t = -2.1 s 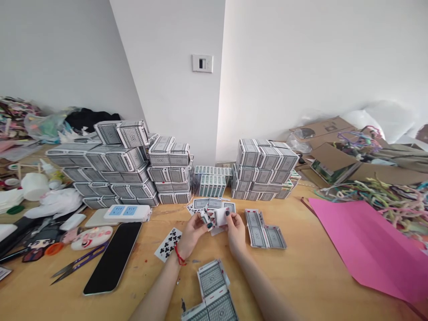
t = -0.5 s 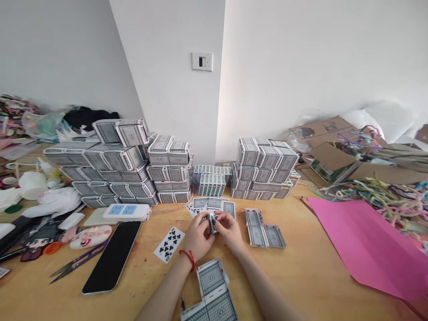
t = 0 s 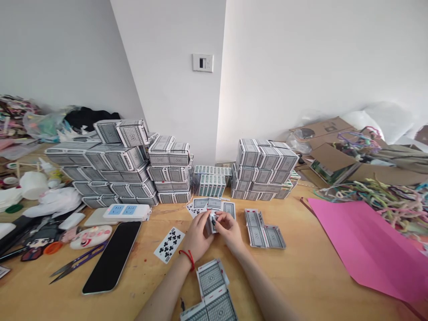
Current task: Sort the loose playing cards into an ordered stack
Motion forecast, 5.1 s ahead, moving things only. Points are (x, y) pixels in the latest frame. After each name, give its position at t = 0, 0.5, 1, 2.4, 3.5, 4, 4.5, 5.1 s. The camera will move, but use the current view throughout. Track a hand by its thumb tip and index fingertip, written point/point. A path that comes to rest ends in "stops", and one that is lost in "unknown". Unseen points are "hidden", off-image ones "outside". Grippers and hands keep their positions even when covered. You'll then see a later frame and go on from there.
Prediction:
left hand: (210, 233)/(212, 212) (210, 232)/(213, 211) (210, 231)/(213, 212) (204, 218)/(204, 212) (215, 233)/(215, 217) (217, 234)/(216, 215) (216, 234)/(215, 215) (207, 228)/(209, 211)
right hand: (216, 223)/(219, 222) (215, 225)/(219, 224) (214, 226)/(218, 225) (215, 227)/(223, 212) (221, 224)/(224, 209) (224, 225)/(222, 208) (224, 223)/(221, 210) (217, 222)/(213, 230)

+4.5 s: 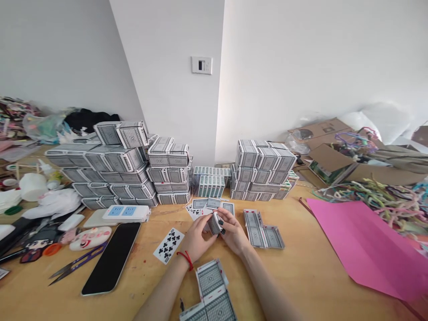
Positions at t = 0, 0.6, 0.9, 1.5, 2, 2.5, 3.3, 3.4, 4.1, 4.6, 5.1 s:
folded playing card piece with patterned back: (215, 223) (209, 220) (209, 221) (211, 222) (213, 225) (211, 220) (211, 227) (211, 228) (214, 232) (212, 228) (211, 233)
left hand: (215, 235)/(215, 215) (206, 229)/(208, 212) (205, 229)/(209, 213) (206, 231)/(211, 214) (209, 232)/(215, 217) (207, 228)/(208, 211) (207, 224)/(208, 220) (207, 223)/(207, 226) (210, 228)/(212, 231) (207, 221)/(209, 229) (207, 224)/(206, 236)
right hand: (223, 223)/(220, 210) (217, 222)/(212, 230) (216, 223)/(212, 230) (217, 222)/(214, 224) (219, 222)/(216, 224) (214, 226)/(213, 224) (216, 222)/(215, 226) (217, 222)/(213, 227) (220, 220)/(220, 237) (220, 220)/(215, 234) (214, 223)/(212, 238)

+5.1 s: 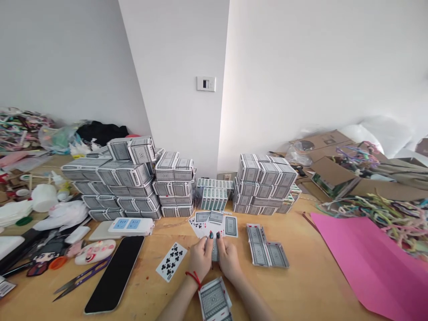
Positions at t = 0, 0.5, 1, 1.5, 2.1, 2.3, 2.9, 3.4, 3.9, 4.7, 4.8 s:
folded playing card piece with patterned back: (215, 249) (213, 246) (223, 227) (228, 223) (230, 227) stops
black clubs playing card: (171, 262) (171, 262) (171, 262) (176, 260) (186, 258) (192, 254) (197, 255) (198, 260) (198, 260) (197, 253) (196, 253)
red hearts playing card: (215, 229) (215, 229) (215, 229) (215, 229) (207, 238) (207, 238) (203, 241) (204, 237) (206, 239) (215, 235) (214, 236)
left hand: (210, 239)/(210, 251) (207, 237)/(210, 244) (194, 248)/(194, 243) (169, 270)/(169, 252) (183, 265)/(175, 247) (188, 263)/(186, 249) (197, 259)/(192, 248) (204, 251)/(195, 230) (202, 236)/(201, 231) (196, 265)/(188, 243) (197, 265)/(189, 244)
right hand: (218, 237)/(215, 254) (217, 238)/(215, 247) (228, 234)/(224, 228) (227, 236)/(238, 222) (209, 254)/(212, 243) (209, 254)/(213, 248) (212, 254)/(210, 244) (215, 250)/(213, 239) (216, 247)/(216, 238) (220, 247)/(218, 249) (219, 247)/(217, 249)

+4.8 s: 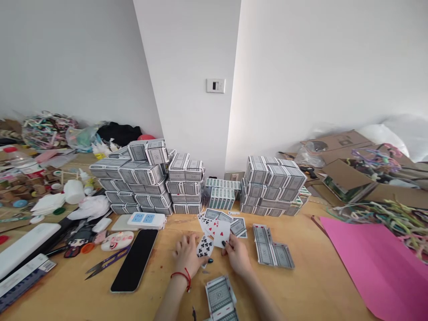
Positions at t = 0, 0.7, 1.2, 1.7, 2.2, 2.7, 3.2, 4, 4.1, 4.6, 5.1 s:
black clubs playing card: (205, 248) (205, 248) (205, 249) (204, 250) (203, 251) (202, 251) (204, 251) (198, 247) (199, 246) (207, 248) (218, 239)
red hearts playing card: (222, 234) (224, 233) (224, 232) (223, 232) (219, 233) (226, 243) (223, 243) (221, 244) (220, 244) (209, 256) (210, 234)
left hand: (206, 259)/(198, 240) (205, 259)/(196, 244) (207, 258)/(195, 238) (206, 260)/(201, 238) (207, 260)/(199, 236) (205, 261)/(199, 240) (207, 265)/(203, 244) (197, 257)/(197, 239) (196, 256)/(197, 238) (201, 268)/(207, 243) (212, 232)/(212, 230)
right hand: (226, 244)/(224, 246) (230, 243)/(227, 238) (227, 242)/(224, 243) (226, 241)/(224, 243) (222, 240)/(219, 244) (231, 241)/(227, 246) (227, 242)/(222, 246) (224, 243)/(223, 248) (223, 243)/(223, 249) (208, 243)/(210, 251) (224, 238)/(221, 237)

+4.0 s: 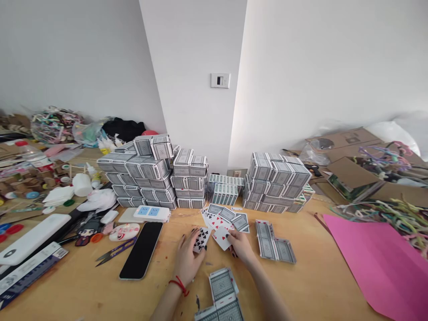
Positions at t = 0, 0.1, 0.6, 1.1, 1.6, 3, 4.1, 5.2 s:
black clubs playing card: (201, 240) (202, 239) (210, 241) (221, 233) (228, 227) (227, 230) stops
red hearts playing card: (223, 237) (223, 238) (212, 249) (213, 228) (219, 225) (217, 229) stops
left hand: (200, 249)/(201, 232) (200, 249)/(201, 232) (205, 260)/(210, 236) (215, 226)/(215, 224) (220, 223)/(216, 234) (215, 228)/(219, 224) (218, 229)/(222, 228) (220, 232)/(219, 238)
right hand: (226, 236)/(226, 242) (225, 237)/(226, 243) (211, 236)/(213, 244) (227, 232)/(224, 231) (233, 227)/(229, 225) (231, 229)/(228, 229) (229, 231)/(228, 233) (229, 231)/(229, 229)

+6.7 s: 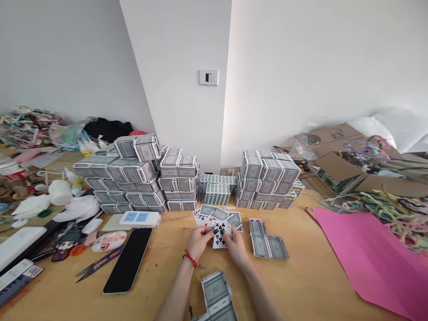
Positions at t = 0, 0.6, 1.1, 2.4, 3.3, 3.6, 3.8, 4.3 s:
left hand: (217, 232)/(216, 230) (218, 231)/(215, 233) (214, 230)/(212, 234) (211, 232)/(213, 239) (214, 236)/(216, 242) (215, 236)/(213, 244) (213, 234)/(212, 243) (213, 233)/(209, 243)

